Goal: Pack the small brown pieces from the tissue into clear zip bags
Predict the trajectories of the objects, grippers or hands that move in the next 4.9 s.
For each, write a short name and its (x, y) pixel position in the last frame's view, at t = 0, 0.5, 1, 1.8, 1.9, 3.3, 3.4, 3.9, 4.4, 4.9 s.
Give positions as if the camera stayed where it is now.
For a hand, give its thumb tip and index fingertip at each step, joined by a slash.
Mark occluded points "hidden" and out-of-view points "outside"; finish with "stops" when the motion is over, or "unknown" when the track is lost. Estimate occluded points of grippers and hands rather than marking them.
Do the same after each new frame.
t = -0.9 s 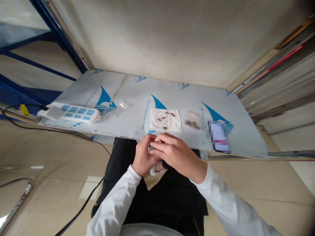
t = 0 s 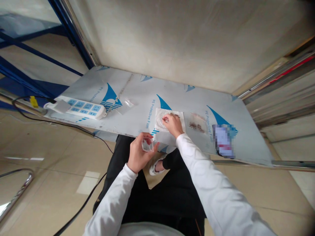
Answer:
clear zip bag: (148, 145) (149, 146) (155, 152) (152, 144) (152, 143) (162, 152) (164, 153) (167, 156) (169, 161) (168, 164)
bunch of small brown pieces: (165, 120) (158, 135) (145, 163) (147, 158) (146, 158) hidden hidden hidden hidden hidden
left hand: (158, 144)/(152, 139) (157, 148)/(155, 141) (150, 141)/(152, 141) (148, 138)/(148, 137) (148, 137)/(149, 137) (159, 150)/(160, 148) (157, 150)/(159, 149) (161, 158)/(161, 154) (166, 159)/(164, 157) (169, 162)/(168, 161)
right hand: (163, 120)/(163, 120) (149, 151)/(146, 146) (167, 140)/(164, 137) (169, 130)/(168, 129) (169, 129)/(168, 129) (173, 150)/(168, 151) (174, 159)/(169, 153) (180, 163)/(177, 161) (177, 163)/(175, 162) (173, 166)/(171, 166)

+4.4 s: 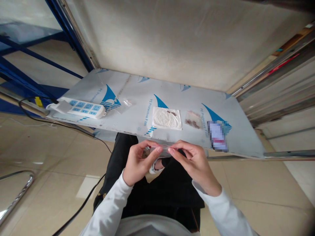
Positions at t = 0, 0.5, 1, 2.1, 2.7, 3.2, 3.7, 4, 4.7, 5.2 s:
clear zip bag: (164, 151) (163, 155) (164, 155) (195, 119) stops
clear zip bag: (125, 105) (125, 105) (125, 105) (150, 131) (157, 148) (159, 148) (163, 154) (153, 152) (153, 156) (150, 156)
left hand: (160, 149)/(159, 148) (164, 151)/(163, 152) (170, 150)/(170, 150) (145, 136)/(146, 132) (158, 149)/(158, 150) (160, 158)/(158, 153) (164, 157)/(170, 148) (161, 153)/(159, 146) (161, 157)/(160, 151) (160, 156)/(158, 151)
right hand: (170, 152)/(169, 152) (167, 155)/(165, 155) (173, 152)/(170, 155) (164, 132)/(161, 132) (158, 158)/(154, 151) (172, 149)/(172, 144) (162, 159)/(161, 157) (176, 118)/(173, 116) (174, 115)/(172, 113) (174, 113)/(173, 112)

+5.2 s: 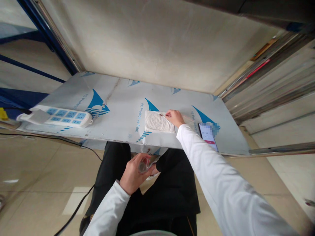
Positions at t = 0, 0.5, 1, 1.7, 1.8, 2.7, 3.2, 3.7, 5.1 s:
clear zip bag: (143, 166) (141, 164) (141, 157) (152, 152) (151, 152) (155, 165) (160, 166) (160, 168) (113, 115)
few small brown pieces: (166, 115) (161, 115) (160, 112) hidden hidden hidden hidden hidden hidden
left hand: (153, 165)/(151, 159) (151, 165)/(148, 158) (151, 158)/(148, 150) (157, 154)/(159, 143) (158, 153)/(158, 143) (153, 160)/(153, 160) (159, 162)/(157, 163) (162, 164)/(161, 165) (118, 115)/(118, 118)
right hand: (166, 116)/(165, 115) (161, 115)/(158, 115) (161, 114)/(159, 113) (154, 157)/(147, 156) (152, 159)/(147, 156) (162, 163)/(161, 162) (166, 165)/(166, 166) (167, 167)/(166, 167) (191, 120)/(191, 121)

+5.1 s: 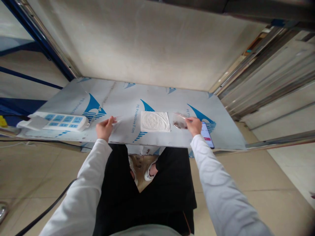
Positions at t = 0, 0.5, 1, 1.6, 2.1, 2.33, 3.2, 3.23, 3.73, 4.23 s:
clear zip bag: (181, 121) (157, 143) (147, 170) (147, 163) (149, 150) (146, 148) (130, 153) (131, 153) (134, 153) (137, 153)
clear zip bag: (108, 118) (98, 119) stops
left hand: (112, 117)/(114, 120) (138, 130)/(142, 144) (151, 176)/(152, 178) (144, 164)/(143, 171) (144, 146)/(145, 152) (140, 145)/(140, 150) (130, 144)/(131, 141) (129, 143)/(129, 140) (131, 144)/(131, 144) (138, 145)/(140, 144)
right hand: (185, 118)/(186, 119) (177, 137)/(176, 138) (152, 177)/(152, 177) (160, 163)/(160, 164) (147, 160)/(148, 137) (145, 155)/(146, 139) (136, 136)/(136, 136) (135, 137)/(136, 135) (136, 142)/(140, 135) (140, 145)/(140, 145)

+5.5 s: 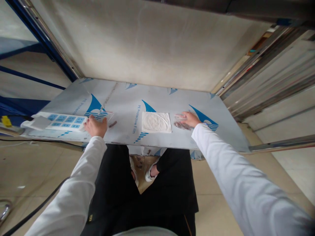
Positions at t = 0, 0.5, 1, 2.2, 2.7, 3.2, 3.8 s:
clear zip bag: (182, 121) (178, 113) (108, 119) (101, 124) (142, 149) (146, 155) (150, 158)
clear zip bag with brown pieces: (181, 123) (179, 117) (108, 124) (103, 119) stops
left hand: (107, 117)/(99, 116) (110, 137)/(99, 130) (94, 130)/(95, 127) (103, 128)/(101, 126) (143, 152)/(140, 151) (145, 157)/(144, 158) (149, 156)/(148, 155)
right hand: (180, 123)/(180, 117) (175, 112)/(178, 110) (113, 117)/(118, 111) (109, 128)/(108, 129) (143, 152)/(143, 156) (146, 159)/(145, 163) (147, 157)/(145, 163)

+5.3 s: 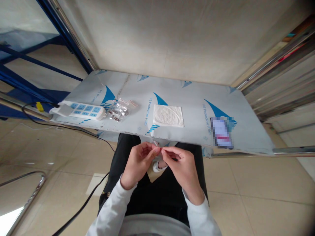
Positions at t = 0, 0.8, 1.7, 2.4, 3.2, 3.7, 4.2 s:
clear zip bag: (158, 149) (161, 138) (169, 111) (190, 115) stops
clear zip bag with brown pieces: (117, 109) (117, 109) (117, 109) (118, 110) (138, 127) (155, 141) (156, 146)
left hand: (160, 149)/(159, 153) (156, 138)/(155, 139) (124, 120)/(121, 116) (127, 116)/(121, 111) (129, 124)/(131, 119) (154, 138)/(155, 139) (160, 146)/(160, 150)
right hand: (162, 151)/(159, 150) (158, 152)/(158, 131) (174, 115)/(170, 109) (192, 111)/(199, 105) (146, 119)/(144, 122) (158, 139)/(157, 144) (161, 154)/(156, 148)

